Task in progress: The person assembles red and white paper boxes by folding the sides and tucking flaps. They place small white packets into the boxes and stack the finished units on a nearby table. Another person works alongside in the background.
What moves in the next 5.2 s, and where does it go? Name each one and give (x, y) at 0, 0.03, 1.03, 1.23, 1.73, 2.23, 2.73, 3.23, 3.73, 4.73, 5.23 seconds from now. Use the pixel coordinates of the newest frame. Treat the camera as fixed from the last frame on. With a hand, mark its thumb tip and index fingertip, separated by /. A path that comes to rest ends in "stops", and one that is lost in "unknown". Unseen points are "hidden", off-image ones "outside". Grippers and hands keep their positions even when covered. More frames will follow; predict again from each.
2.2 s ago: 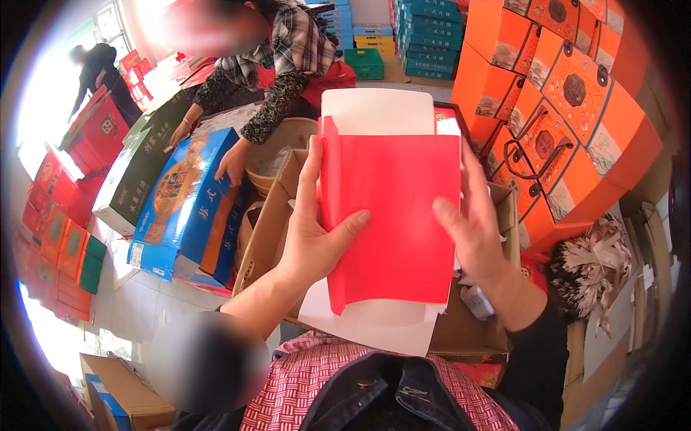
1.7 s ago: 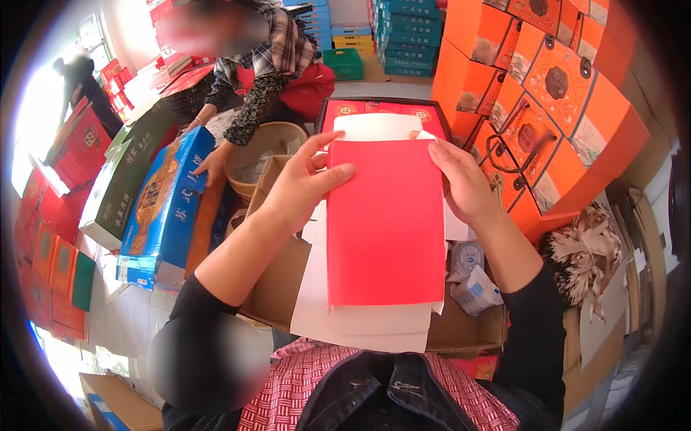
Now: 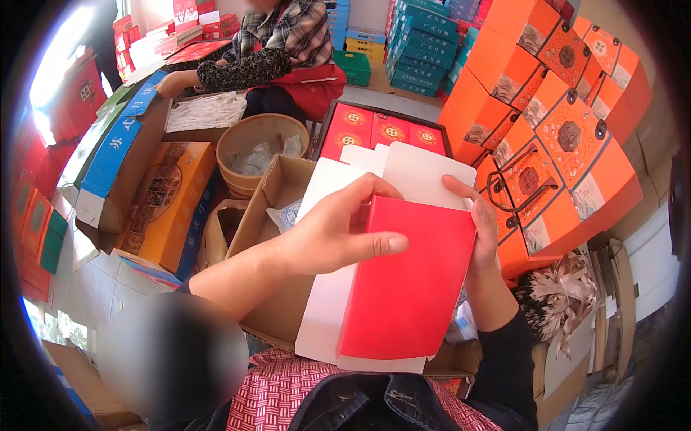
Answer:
red paper box: (405, 275) (406, 273) (377, 270) (384, 275) (384, 270) (385, 266) (385, 267) (385, 268) (383, 267) (388, 265) (381, 269)
left hand: (402, 241)/(400, 195) (402, 236)/(401, 194) (363, 187)/(358, 183) (372, 199)/(353, 173) (386, 216)/(369, 182) (389, 220)/(369, 165) (384, 211)/(372, 187) (383, 212)/(369, 190) (380, 209)/(365, 188) (383, 211)/(372, 186) (380, 216)/(371, 190)
right hand: (477, 199)/(445, 177) (479, 199)/(446, 177) (419, 217)/(423, 200) (447, 188)/(433, 184) (403, 191)/(388, 186) (402, 189)/(386, 181) (430, 166)/(413, 172) (439, 194)/(425, 192) (458, 210)/(436, 194) (460, 199)/(454, 194) (447, 198)/(442, 195)

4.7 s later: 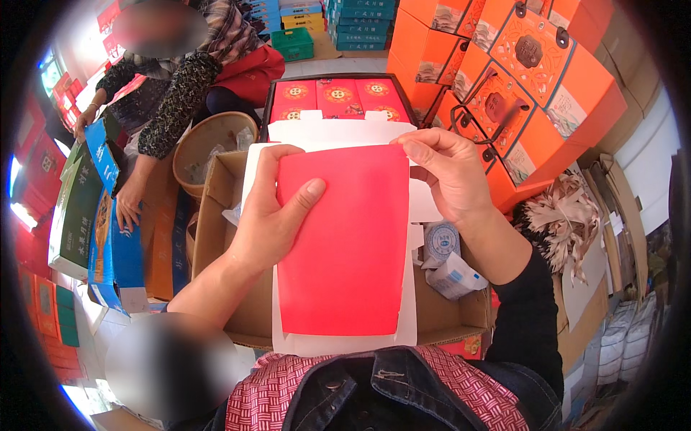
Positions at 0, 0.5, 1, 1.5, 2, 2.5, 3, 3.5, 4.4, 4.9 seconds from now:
red paper box: (343, 239) (341, 245) (374, 245) (362, 250) (361, 252) (363, 242) (335, 243) (342, 244) stops
left hand: (320, 181)/(305, 158) (320, 188)/(306, 162) (348, 188)/(332, 153) (347, 197)/(345, 165) (346, 197)/(344, 168) (339, 186)/(334, 162) (319, 188)/(313, 167) (322, 193)/(315, 167) (324, 195)/(318, 164) (333, 194)/(313, 143)
right hand: (408, 144)/(401, 141) (397, 148)/(392, 145) (407, 148)/(422, 152) (394, 158)/(411, 154) (390, 165)/(408, 159) (427, 153)/(410, 144) (391, 154)/(373, 149) (400, 145)/(395, 155) (398, 156)/(401, 162) (388, 154)/(371, 161)

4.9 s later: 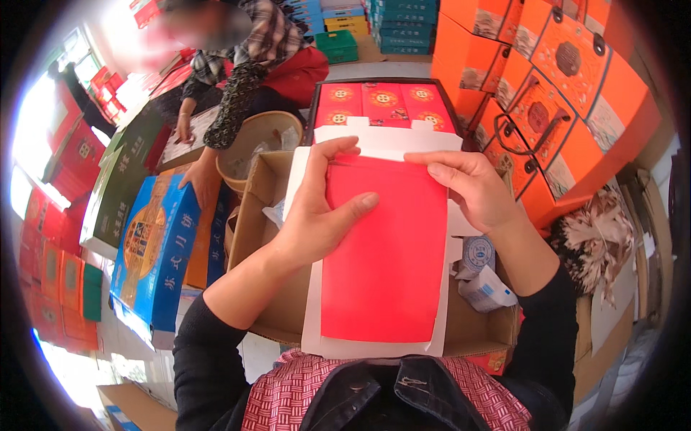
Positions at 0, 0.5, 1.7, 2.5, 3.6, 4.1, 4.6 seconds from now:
red paper box: (383, 250) (386, 248) (382, 248) (375, 236) (384, 88) (278, 120) (387, 177)
small white packet with blue print: (486, 291) (486, 291) (486, 291) (486, 291) (486, 291) (486, 291) (473, 304)
left hand: (374, 199)/(356, 148) (362, 182)/(347, 161) (338, 173)/(342, 167) (333, 139)/(333, 147) (360, 180)/(360, 160) (243, 146)/(255, 124) (315, 252)/(321, 219)
right hand: (429, 162)/(413, 168) (382, 152)/(367, 152) (444, 147)/(435, 143) (449, 176)/(448, 130) (435, 171)/(433, 135) (465, 261)/(454, 239) (482, 316)/(481, 282)

